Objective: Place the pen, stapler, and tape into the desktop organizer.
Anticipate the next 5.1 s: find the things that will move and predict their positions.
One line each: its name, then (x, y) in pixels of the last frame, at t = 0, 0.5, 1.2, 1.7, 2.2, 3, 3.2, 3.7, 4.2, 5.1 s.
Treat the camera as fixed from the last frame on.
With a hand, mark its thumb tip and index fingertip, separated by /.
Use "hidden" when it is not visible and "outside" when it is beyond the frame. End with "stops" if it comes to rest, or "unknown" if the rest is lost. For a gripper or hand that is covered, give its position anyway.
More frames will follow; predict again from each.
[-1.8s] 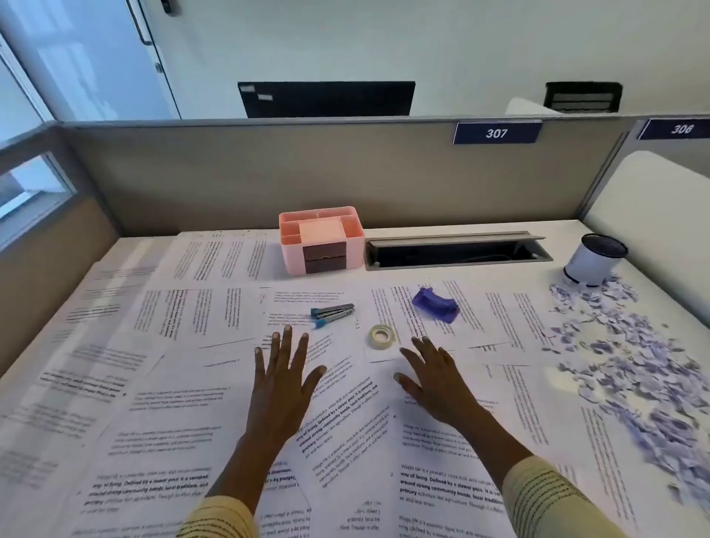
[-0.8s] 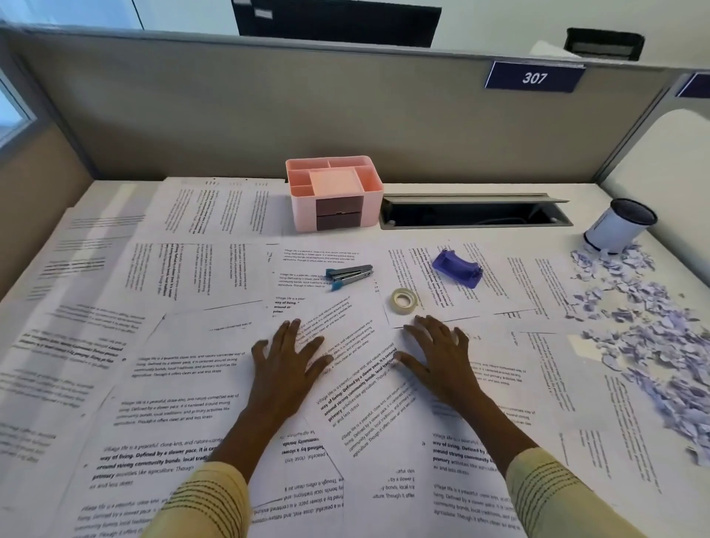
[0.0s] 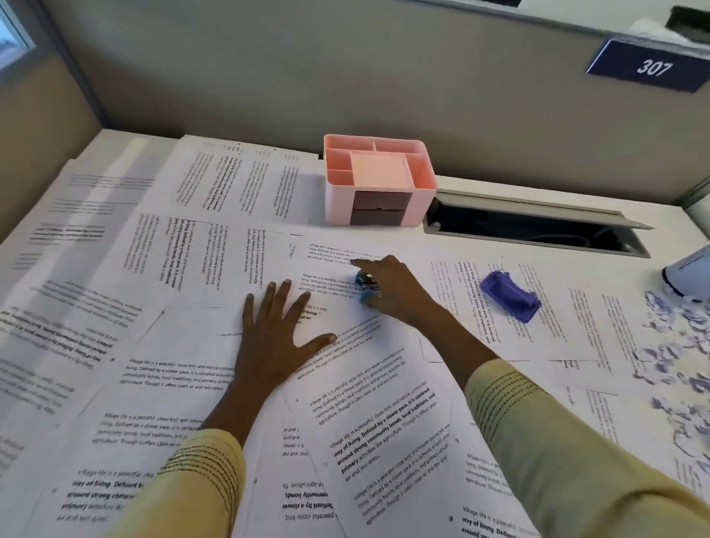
bunch of blue-capped pens: (366, 285) (378, 254) (359, 156) (353, 166) (348, 171) (345, 178) stops
right hand: (363, 298)/(356, 259) (373, 269)/(367, 227) (371, 165)/(362, 131) (362, 177)/(358, 148) (348, 189)/(348, 160) (353, 188)/(348, 183) (351, 190)/(352, 190) (368, 185)/(363, 179) (491, 255)/(494, 255) (525, 281)/(531, 301)

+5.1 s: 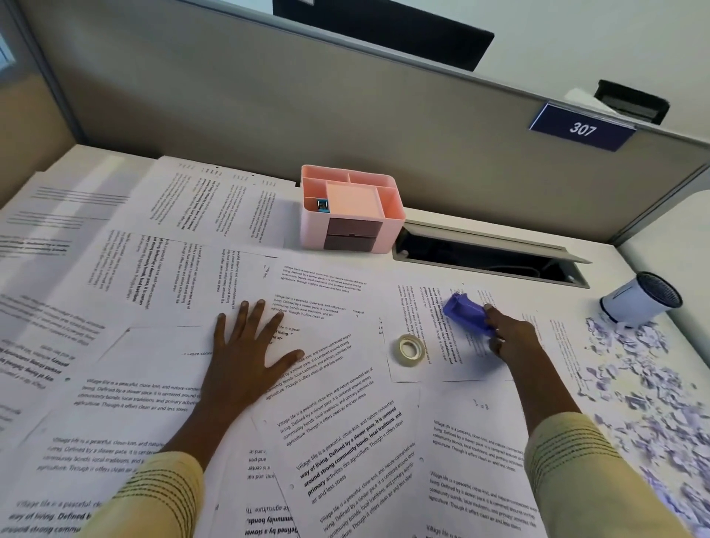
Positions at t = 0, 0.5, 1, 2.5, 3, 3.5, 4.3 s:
purple plastic stapler: (469, 314) (443, 283) (424, 209) (393, 203) stops
right hand: (483, 306)/(489, 325) (448, 276)/(465, 272) (426, 199)/(442, 198) (386, 198)/(405, 196) (389, 203)/(403, 202) (389, 207)/(399, 203) (390, 295)/(394, 287)

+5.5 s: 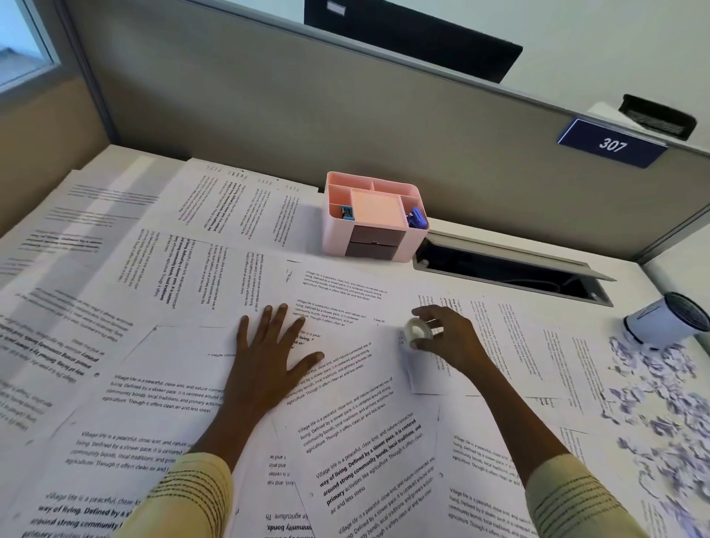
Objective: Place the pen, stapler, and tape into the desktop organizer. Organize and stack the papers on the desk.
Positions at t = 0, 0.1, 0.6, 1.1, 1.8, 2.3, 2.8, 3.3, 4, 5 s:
roll of clear tape: (418, 332) (417, 321) (404, 258) (395, 210) (384, 202) (383, 207) stops
bundle of printed papers: (364, 457) (364, 457) (364, 457) (364, 457) (364, 457) (364, 457) (364, 457) (364, 457) (364, 457) (437, 499)
left hand: (318, 353)/(301, 322) (318, 352)/(300, 321) (319, 352)/(301, 321) (319, 352)/(301, 321) (319, 352)/(301, 319) (319, 352)/(301, 321) (320, 353)/(300, 320) (315, 358)/(289, 341) (296, 459)/(282, 422) outside/(344, 454)
right hand: (409, 346)/(414, 314) (405, 335)/(411, 305) (395, 270)/(404, 246) (386, 221)/(397, 200) (376, 209)/(390, 187) (376, 219)/(390, 192) (383, 223)/(394, 198) (406, 334)/(411, 312) outside/(397, 491) outside/(582, 517)

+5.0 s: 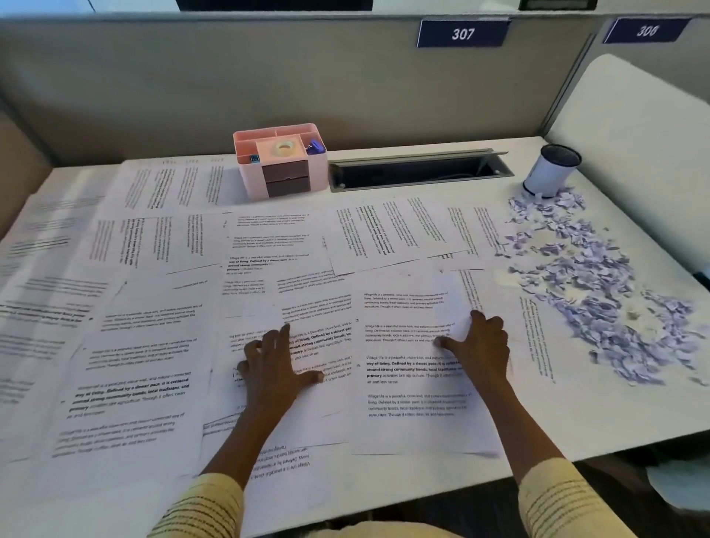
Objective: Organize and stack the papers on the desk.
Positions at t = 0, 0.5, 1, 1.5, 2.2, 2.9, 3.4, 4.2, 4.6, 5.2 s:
bundle of printed papers: (388, 355) (382, 359) (370, 354) (371, 329) (384, 291) (253, 288) (287, 302) (263, 294) (267, 253) (276, 237)
printed paper sheet: hidden hidden hidden hidden hidden (416, 197) (341, 176) (240, 282) (240, 250) (246, 233)
left hand: (322, 369)/(283, 321) (320, 332)/(276, 319) (327, 333)/(305, 325) (300, 316)/(284, 297) (307, 291)/(295, 265) (180, 262)/(167, 247) (211, 287)/(213, 281) (210, 311)/(205, 298) (184, 242)/(189, 236) (165, 227)/(180, 208)
right hand: (432, 340)/(473, 318) (433, 333)/(435, 322) (408, 343)/(412, 328) (400, 326)/(411, 312) (438, 297)/(442, 278) (444, 202)/(453, 187) (319, 188)/(345, 180) (238, 329)/(243, 351) (322, 287)/(356, 276) (299, 257)/(305, 229)

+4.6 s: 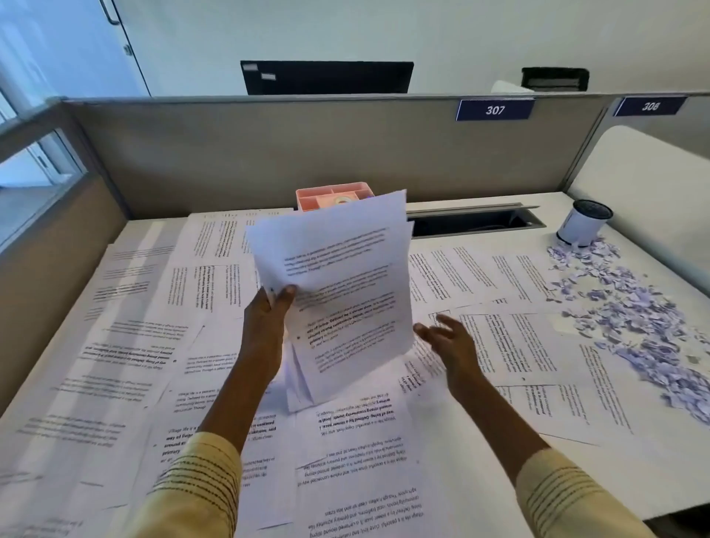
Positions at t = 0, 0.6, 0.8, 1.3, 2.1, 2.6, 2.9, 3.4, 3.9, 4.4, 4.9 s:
bundle of printed papers: (338, 297) (352, 282) (349, 288) (345, 290) (328, 308) (346, 340) (357, 337) (361, 342) (350, 353) (358, 353) (363, 361)
printed paper sheet: (338, 294) (352, 279) (349, 286) (345, 288) (328, 308) (346, 340) (357, 337) (361, 342) (350, 353) (358, 353) hidden
printed paper sheet: (505, 344) (505, 344) (505, 344) (505, 344) (505, 344) (507, 351) (506, 352) (545, 338) (555, 254) (506, 269) (389, 350)
left hand: (292, 287)/(294, 282) (296, 273)/(297, 257) (288, 279)/(278, 259) (287, 313)/(287, 298) (301, 324)/(299, 324) (318, 347)/(310, 338) (332, 346)/(325, 334) (336, 350)/(323, 337) (332, 373)/(319, 362) (342, 373)/(328, 360) (345, 353)/(330, 347)
right hand: (410, 329)/(431, 319) (395, 301)/(396, 276) (388, 302)/(387, 282) (383, 302)/(383, 286) (471, 367)/(481, 363) (508, 371)/(550, 362) (520, 374)/(563, 369) (582, 311)/(588, 305) (603, 231)/(608, 234) (534, 278)/(541, 282) (408, 397)/(415, 412)

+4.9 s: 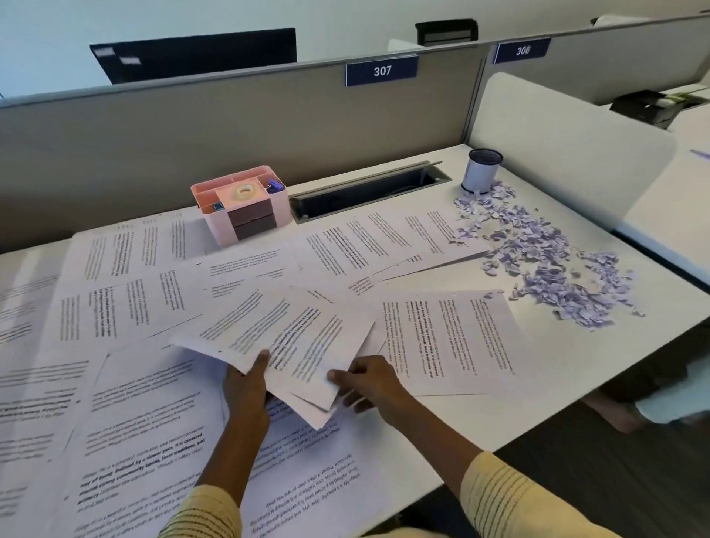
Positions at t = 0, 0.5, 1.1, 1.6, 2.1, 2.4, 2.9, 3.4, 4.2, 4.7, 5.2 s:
bundle of printed papers: (283, 349) (282, 334) (277, 372) (293, 374) (270, 393) (280, 376) (274, 294) (283, 267) (279, 285) (192, 340) (176, 397)
printed paper sheet: (283, 336) (284, 330) (280, 369) (293, 371) (234, 368) (251, 342) (238, 260) hidden hidden hidden hidden
printed paper sheet: (442, 341) (454, 332) (457, 289) (364, 251) (282, 383) (292, 365) (290, 288) (246, 257) (239, 287) (129, 362) (78, 427)
left hand: (263, 346)/(250, 343) (259, 329)/(249, 313) (245, 371)/(239, 350) (258, 371)/(254, 351) (214, 360)/(244, 362) (264, 379)/(258, 360) (257, 327)/(252, 304) (236, 315)/(224, 273) (225, 336)/(227, 320) (134, 378)/(133, 368) (109, 428)/(105, 423)
right hand: (330, 373)/(342, 384) (386, 391)/(406, 332) (446, 285)/(437, 253) (372, 267)/(358, 214) (342, 419)/(305, 414) (340, 430)/(316, 402) (352, 294)/(362, 279) (325, 267)/(320, 244) (318, 306)/(320, 290) (257, 344)/(270, 332) (231, 396)/(255, 386)

